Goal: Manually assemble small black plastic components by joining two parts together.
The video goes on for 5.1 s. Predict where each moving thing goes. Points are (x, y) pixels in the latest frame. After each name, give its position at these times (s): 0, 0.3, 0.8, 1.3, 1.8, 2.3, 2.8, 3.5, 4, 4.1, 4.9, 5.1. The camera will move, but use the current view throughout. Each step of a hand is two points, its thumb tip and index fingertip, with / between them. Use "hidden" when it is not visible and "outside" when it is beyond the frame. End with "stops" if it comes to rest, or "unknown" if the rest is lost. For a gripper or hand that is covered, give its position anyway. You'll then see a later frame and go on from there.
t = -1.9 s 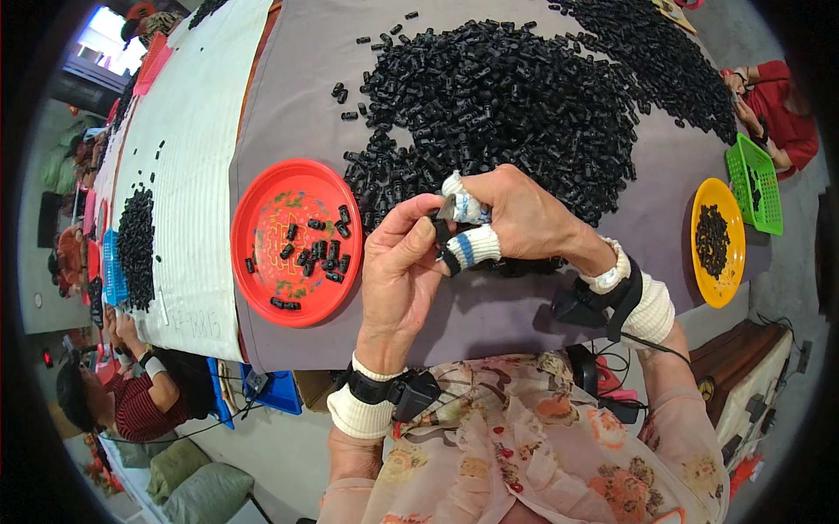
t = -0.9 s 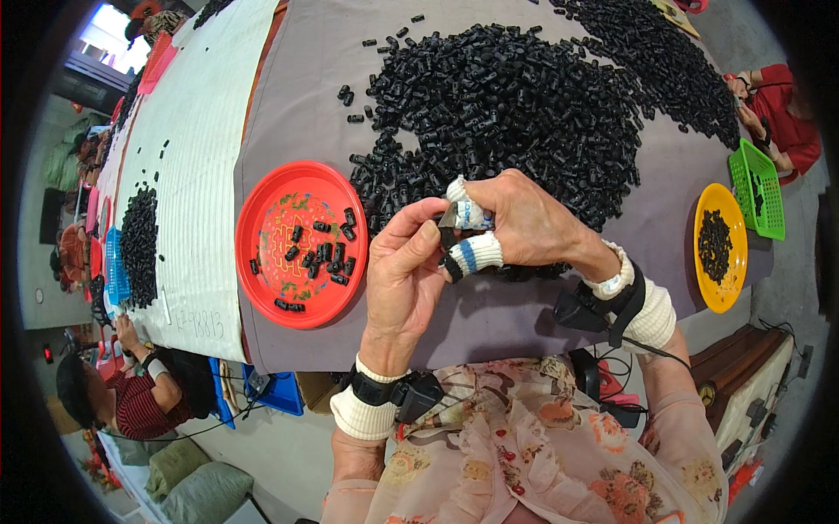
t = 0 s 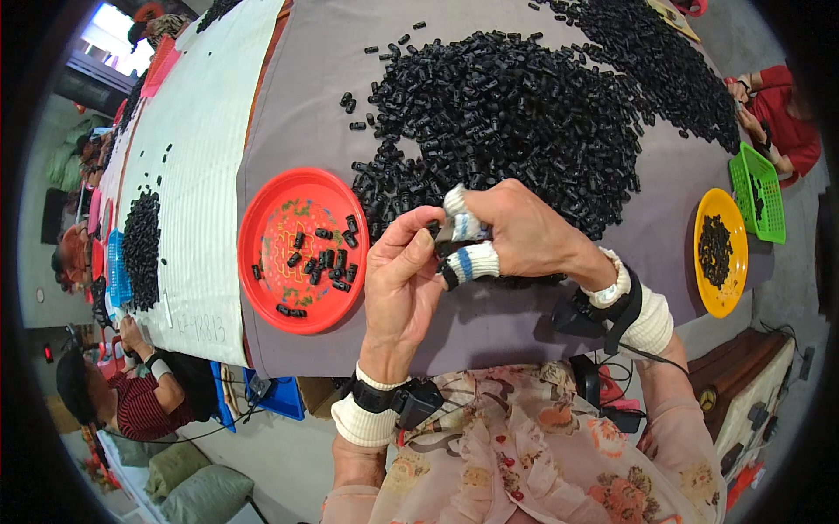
small blade with cloth-wrapped handle: (460, 228) (458, 219) (451, 219) (449, 222) (453, 222) (454, 223) (460, 222) (525, 175) (486, 206) (469, 206) (455, 206) (454, 206)
left hand: (421, 231)/(433, 206) (424, 232)/(425, 207) (410, 229)/(420, 210) (416, 233)/(421, 213) (420, 230)/(427, 212) (420, 229)/(428, 211) (403, 228)/(414, 208) (463, 226)/(448, 217) (432, 222)/(421, 210) (416, 224)/(416, 212) (410, 216)/(428, 191) (415, 214)/(431, 188)
right hand: (446, 272)/(470, 233) (444, 256)/(453, 213) (435, 263)/(456, 223) (437, 267)/(458, 231) (439, 271)/(457, 230) (438, 269)/(459, 227) (439, 267)/(454, 232) (515, 197)/(514, 194) (478, 228)/(473, 211) (460, 235)/(467, 216) (441, 246)/(465, 211) (443, 244)/(465, 211)

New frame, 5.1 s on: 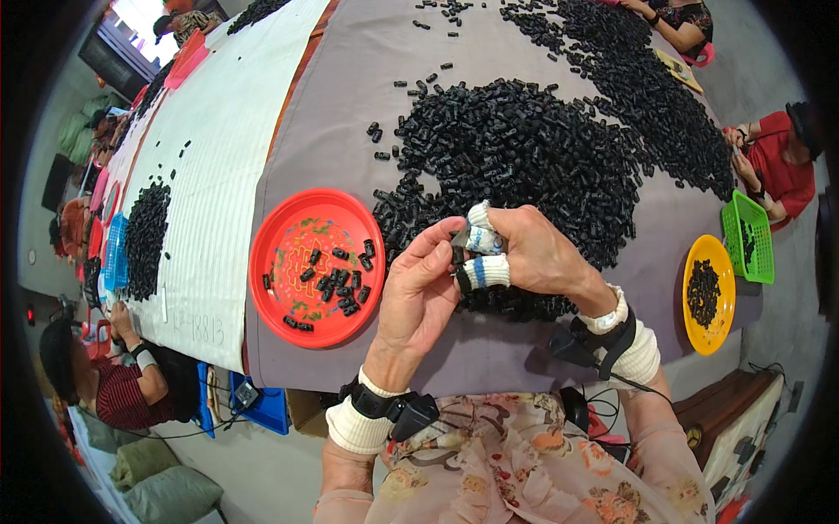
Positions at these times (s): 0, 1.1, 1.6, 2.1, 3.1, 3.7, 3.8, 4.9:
small blade with cloth-wrapped handle: (476, 240) (475, 251) (478, 248) (472, 258) (491, 251) (484, 260) (485, 258) (507, 252)
small black plastic component: (458, 254) (460, 265) (464, 264) (459, 264) (466, 261) (462, 273) (462, 272) (474, 263)
left hand: (442, 244)/(457, 222) (446, 247)/(457, 230) (442, 254)/(456, 233) (446, 255)/(456, 237) (453, 252)/(459, 234) (454, 260)/(455, 243) (454, 259)/(456, 242) (457, 253)/(469, 238)
right hand: (464, 272)/(483, 245) (459, 281)/(488, 252) (465, 289)/(482, 253) (460, 290)/(484, 256) (475, 279)/(476, 237) (466, 282)/(473, 242) (466, 281)/(473, 241) (479, 281)/(478, 239)

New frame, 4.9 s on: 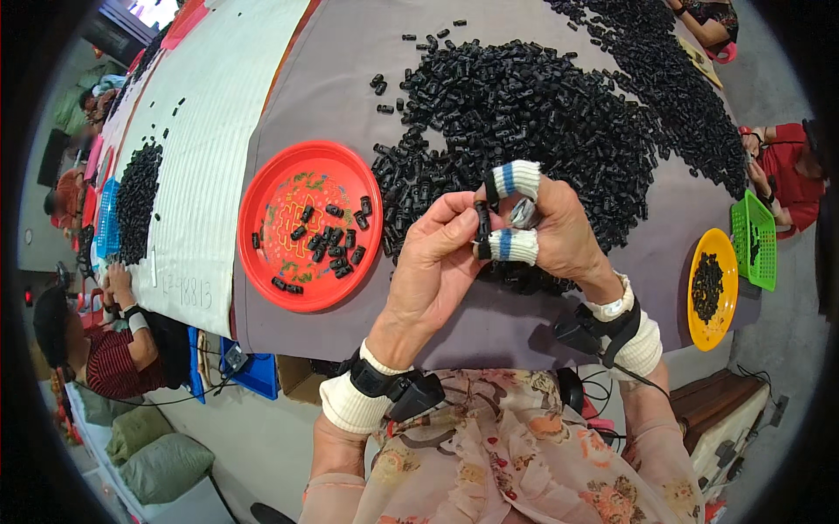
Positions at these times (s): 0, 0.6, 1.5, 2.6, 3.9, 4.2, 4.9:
small blade with cloth-wrapped handle: (519, 214) (511, 201) (501, 208) (493, 222) (492, 221) (498, 206) (490, 207)
right hand: (486, 243)/(489, 196) (494, 226)/(504, 211) (482, 260)/(507, 219) (479, 252)/(504, 227) (478, 260)/(501, 228) (480, 252)/(495, 218) (473, 251)/(493, 218)

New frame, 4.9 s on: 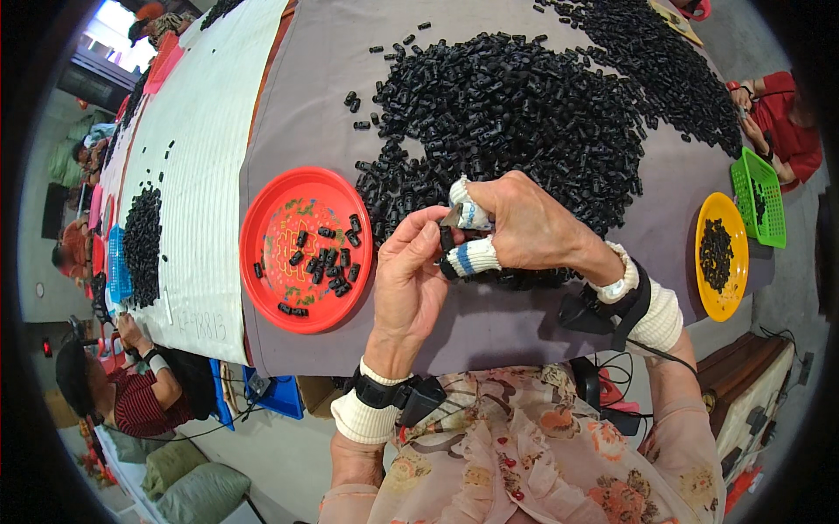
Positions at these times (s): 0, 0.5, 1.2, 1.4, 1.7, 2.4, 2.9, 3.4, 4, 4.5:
small blade with cloth-wrapped handle: (465, 216) (464, 221) (464, 229) (470, 220) (537, 153) (535, 177) (500, 201) (517, 201) (524, 199) (516, 196)
small black plastic component: (446, 240) (447, 243) (447, 237) (419, 229) hidden hidden hidden hidden hidden hidden
small black plastic component: hidden hidden hidden hidden hidden (459, 207) (452, 216) (478, 224) (488, 231) (483, 240)
left hand: (424, 225)/(439, 206) (426, 229)/(439, 207) (430, 222)/(447, 208) (398, 220)/(413, 204) (318, 251)/(312, 240) (462, 207)/(450, 202) (442, 219)/(439, 205) (458, 228)/(456, 222) (476, 237)/(472, 224) (464, 232)/(481, 207)
right hand: (455, 262)/(471, 226) (453, 265)/(476, 228) (456, 265)/(479, 227) (460, 261)/(476, 225) (510, 182)/(531, 177) (513, 198)/(521, 191) (473, 222)/(472, 200) (491, 226)/(484, 204) (496, 231)/(487, 215) (494, 230)/(485, 209)

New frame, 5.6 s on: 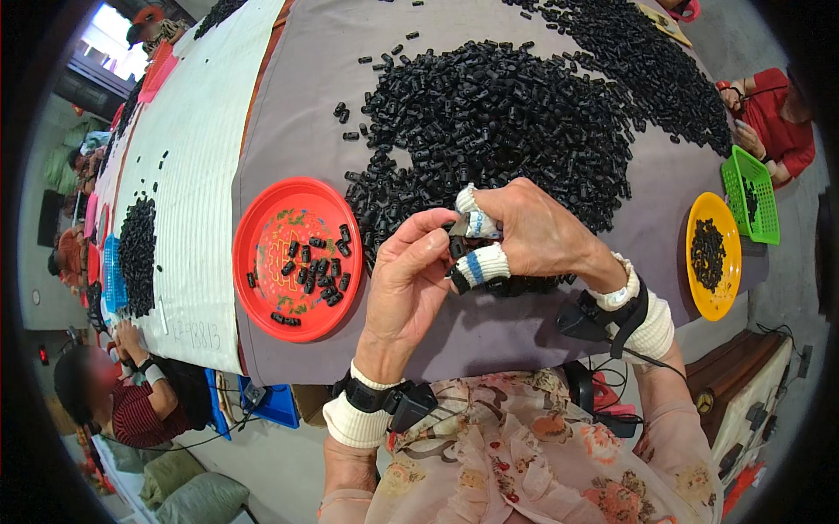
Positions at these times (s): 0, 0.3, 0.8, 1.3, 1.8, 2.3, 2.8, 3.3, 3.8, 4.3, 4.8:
small blade with cloth-wrapped handle: (473, 225) (473, 227) (474, 231) (470, 238) (470, 232) (462, 240) (465, 233) (465, 238) (468, 230) stops
left hand: (435, 233)/(448, 210) (437, 231)/(450, 211) (440, 231)/(450, 213) (438, 232)/(447, 217) (435, 237)/(443, 217) (434, 238)/(444, 219) (419, 239)/(437, 220) (421, 239)/(440, 221) (428, 239)/(442, 217) unknown

